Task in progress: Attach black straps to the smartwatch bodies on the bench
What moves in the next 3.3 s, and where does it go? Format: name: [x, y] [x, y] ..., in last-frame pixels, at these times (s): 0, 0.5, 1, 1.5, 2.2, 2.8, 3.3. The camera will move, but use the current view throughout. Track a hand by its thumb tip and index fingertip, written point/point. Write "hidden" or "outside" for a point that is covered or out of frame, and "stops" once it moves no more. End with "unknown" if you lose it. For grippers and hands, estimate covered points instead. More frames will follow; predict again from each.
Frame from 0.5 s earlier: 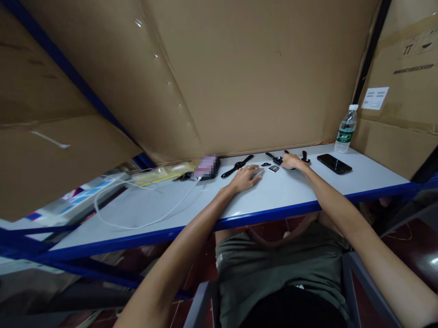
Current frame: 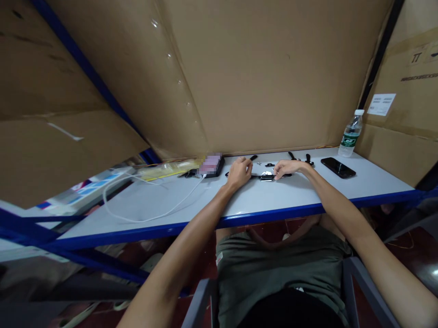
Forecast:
left hand: [251, 164]/[253, 167] [256, 173]/[254, 180] stops
right hand: [276, 180]/[279, 179] [267, 176]/[267, 176] [268, 173]/[263, 177] [265, 174]/[262, 176] [266, 171]/[260, 173] [264, 168]/[257, 169] [262, 167]/[257, 169]

